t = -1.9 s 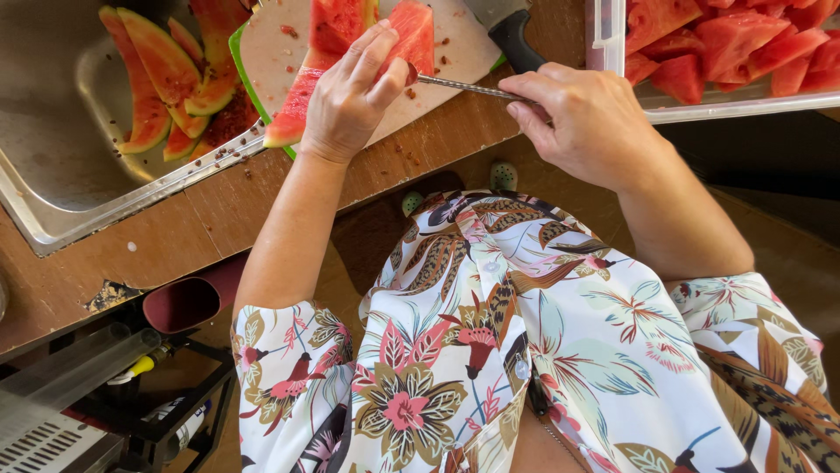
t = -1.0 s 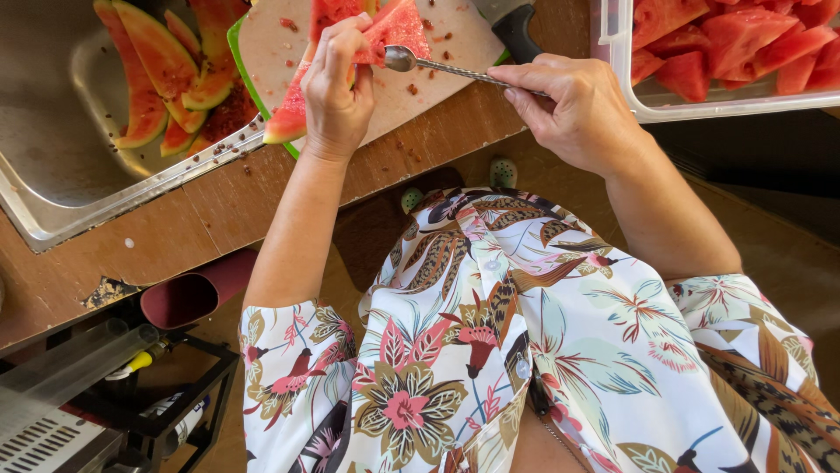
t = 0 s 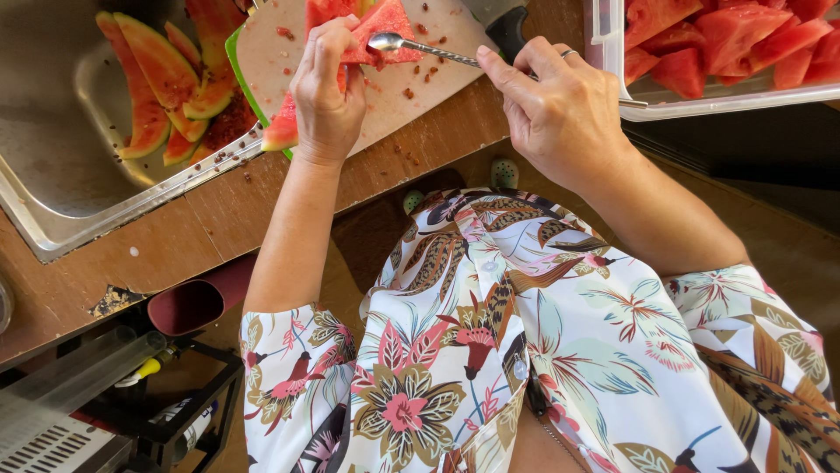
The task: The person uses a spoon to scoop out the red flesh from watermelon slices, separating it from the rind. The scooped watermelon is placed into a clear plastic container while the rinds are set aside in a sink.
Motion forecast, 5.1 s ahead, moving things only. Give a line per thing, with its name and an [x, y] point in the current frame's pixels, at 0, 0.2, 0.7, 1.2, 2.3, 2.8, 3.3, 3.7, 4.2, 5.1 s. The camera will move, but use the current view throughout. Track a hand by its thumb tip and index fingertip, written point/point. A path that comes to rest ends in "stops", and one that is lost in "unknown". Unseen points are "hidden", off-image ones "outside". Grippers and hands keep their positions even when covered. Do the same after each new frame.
long twisted-handle metal spoon: [466, 60] [466, 57] [472, 42] [467, 41] [484, 65] [393, 62] [522, 23] [493, 23] [476, 29] [464, 30]
red watermelon chunk: [386, 29] [389, 28] [397, 33] [397, 35] [369, 21] hidden hidden hidden hidden hidden
red watermelon chunk: [325, 12] [325, 12] [325, 12] [325, 12] [325, 12] [325, 12] [325, 12] outside [343, 24] outside
left hand: [349, 59]/[352, 40] [350, 62]/[357, 38] [359, 60]/[365, 42] [362, 52]/[354, 40] [340, 38]/[335, 15] unknown
right hand: [512, 90]/[483, 60] [506, 88]/[482, 57] [521, 62]/[496, 40] [516, 59]/[490, 39] [532, 80]/[505, 63] [485, 115]/[471, 95] [543, 71]/[530, 49] [526, 60]/[515, 33] [515, 67]/[501, 41] [518, 55]/[498, 31]

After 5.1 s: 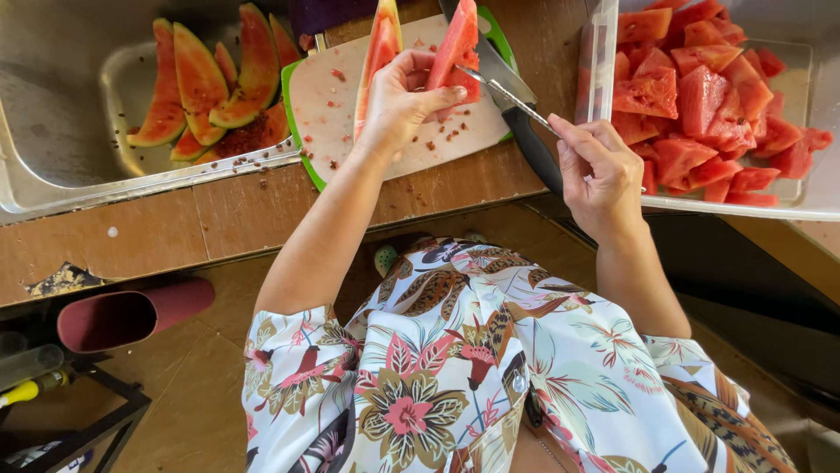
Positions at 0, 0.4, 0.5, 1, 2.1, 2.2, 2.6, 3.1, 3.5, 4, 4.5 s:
long twisted-handle metal spoon: [528, 109] [544, 116] [547, 112] [550, 112] [562, 107] [567, 107] [553, 100] [565, 97] [574, 82] [559, 86] [562, 82]
red watermelon chunk: [455, 55] [464, 50] [465, 51] [458, 66] [467, 78] [463, 77] [466, 74] [466, 83] [461, 80] [470, 71] [466, 80]
left hand: [461, 90]/[446, 68] [464, 91]/[451, 63] [465, 92]/[451, 63] [440, 99]/[447, 71] [439, 105]/[452, 77] [439, 101]/[450, 77] [441, 103]/[454, 75] [434, 109]/[455, 78] [432, 104]/[449, 76] [444, 100]/[454, 66] [438, 108]/[454, 74]
right hand: [565, 140]/[555, 118] [580, 138]/[567, 119] [582, 135]/[570, 117] [587, 138]/[576, 117] [606, 129]/[588, 112] [611, 130]/[593, 112] [598, 132]/[582, 113] [617, 115]/[598, 103] [632, 100]/[613, 87] [604, 110]/[589, 92] [617, 95]/[596, 90]

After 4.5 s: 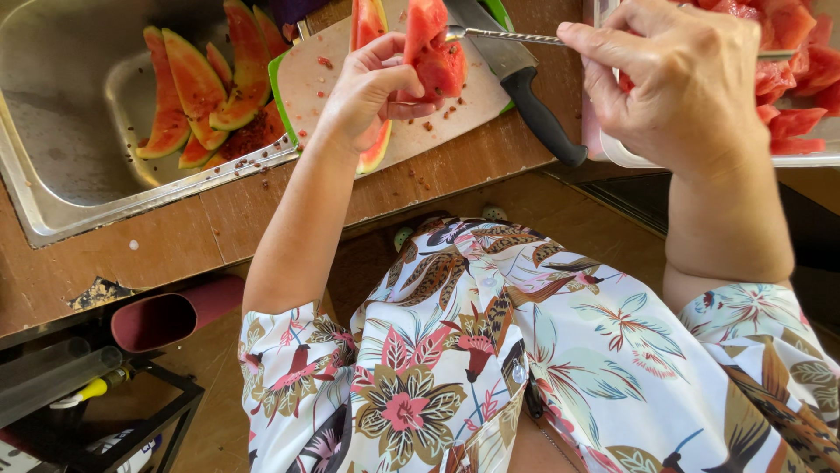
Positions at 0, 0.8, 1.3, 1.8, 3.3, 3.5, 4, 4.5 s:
long twisted-handle metal spoon: [538, 39] [555, 45] [512, 54] [512, 36] [532, 24] [530, 28] [532, 35] [530, 47]
red watermelon chunk: [433, 53] [412, 37] [400, 37] [414, 36] [422, 44] [423, 47] [407, 41] [400, 38]
left hand: [417, 86]/[429, 48] [400, 68]/[405, 29] [393, 55]/[389, 25] [404, 57]/[402, 20] [410, 66]/[414, 26] [415, 74]/[417, 31] [400, 66]/[398, 26] [396, 63]/[392, 22]
right hand: [602, 46]/[576, 44] [610, 52]/[589, 39] [559, 73]/[540, 55] [561, 56]/[542, 43] [608, 44]/[574, 30] [606, 38]/[571, 30] [605, 50]/[572, 44] [600, 51]/[572, 47]

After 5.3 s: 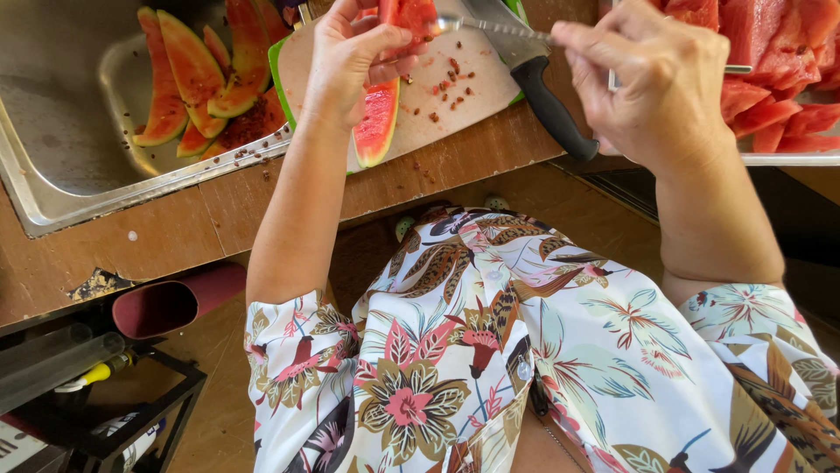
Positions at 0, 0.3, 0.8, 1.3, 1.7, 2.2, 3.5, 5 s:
long twisted-handle metal spoon: [532, 34] [516, 70] [518, 73] [513, 49] [514, 47] [521, 46] [508, 54] [530, 85]
red watermelon chunk: [408, 21] [394, 16] [387, 12] [394, 15] [396, 20] [408, 25] [411, 28] hidden
left hand: [403, 34]/outside [381, 30]/outside [381, 39]/outside [396, 41]/outside [404, 44]/[395, 1] [404, 44]/[395, 11] [405, 45]/[398, 15] unknown
right hand: [577, 43]/[561, 37] [549, 75]/[539, 66] [562, 93]/[549, 82] [557, 76]/[547, 65] [558, 71]/[547, 62] [565, 66]/[554, 59] [549, 75]/[538, 64] [559, 116]/[551, 97]

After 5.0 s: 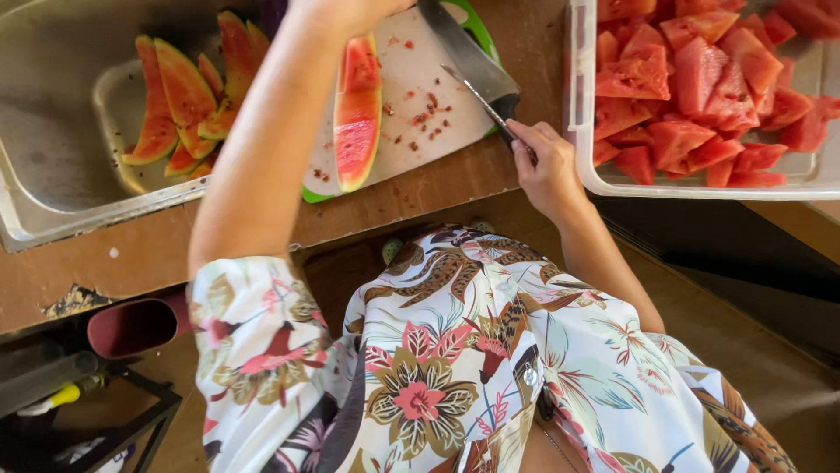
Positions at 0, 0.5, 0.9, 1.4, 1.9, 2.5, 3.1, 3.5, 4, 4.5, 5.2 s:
long twisted-handle metal spoon: [491, 110] [460, 94] [475, 91] [463, 88] [482, 93] [479, 81] [479, 89] [483, 92] [491, 93] [485, 88] [489, 84]
red watermelon chunk: [360, 63] [394, 50] [413, 31] [408, 38] [405, 37] [411, 35] [418, 40] [405, 37] [402, 37] [401, 37] [408, 42]
right hand: [515, 141]/[509, 123] [485, 122]/[478, 104] [498, 125]/[492, 106] [492, 125]/[485, 104] [515, 124]/[503, 104] [513, 118]/[505, 96] [519, 123]/[506, 105] [519, 127]/[510, 106] [519, 128]/[509, 107] [517, 128]/[510, 104] [528, 119]/[516, 97]

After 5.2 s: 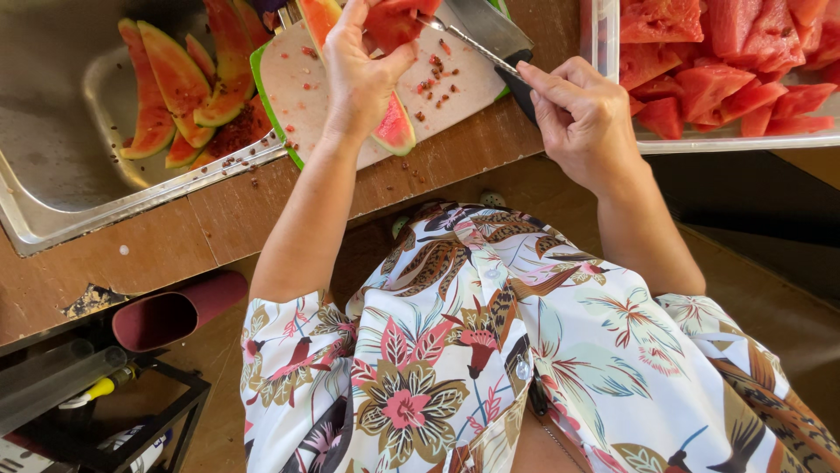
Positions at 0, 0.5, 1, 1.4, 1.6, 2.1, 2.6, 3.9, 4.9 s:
long twisted-handle metal spoon: [492, 56] [499, 63] [518, 71] [499, 79] [502, 70] [506, 76] [497, 73] [506, 68] [496, 61]
red watermelon chunk: [399, 21] [399, 18] [425, 21] [406, 26] [408, 21] [405, 8] [412, 22] stops
left hand: [418, 42]/outside [405, 37]/outside [390, 45]/[397, 9] [410, 49]/[394, 3] [410, 43]/outside [402, 34]/outside [431, 42]/[394, 10] [425, 53]/[396, 1] [435, 41]/[392, 9]
right hand: [539, 90]/[523, 68] [544, 98]/[529, 77] [555, 107]/[545, 86] [535, 113]/[526, 93] [539, 110]/[531, 88] [545, 119]/[540, 98] [530, 116]/[526, 92] [558, 98]/[545, 80] [537, 102]/[529, 76]

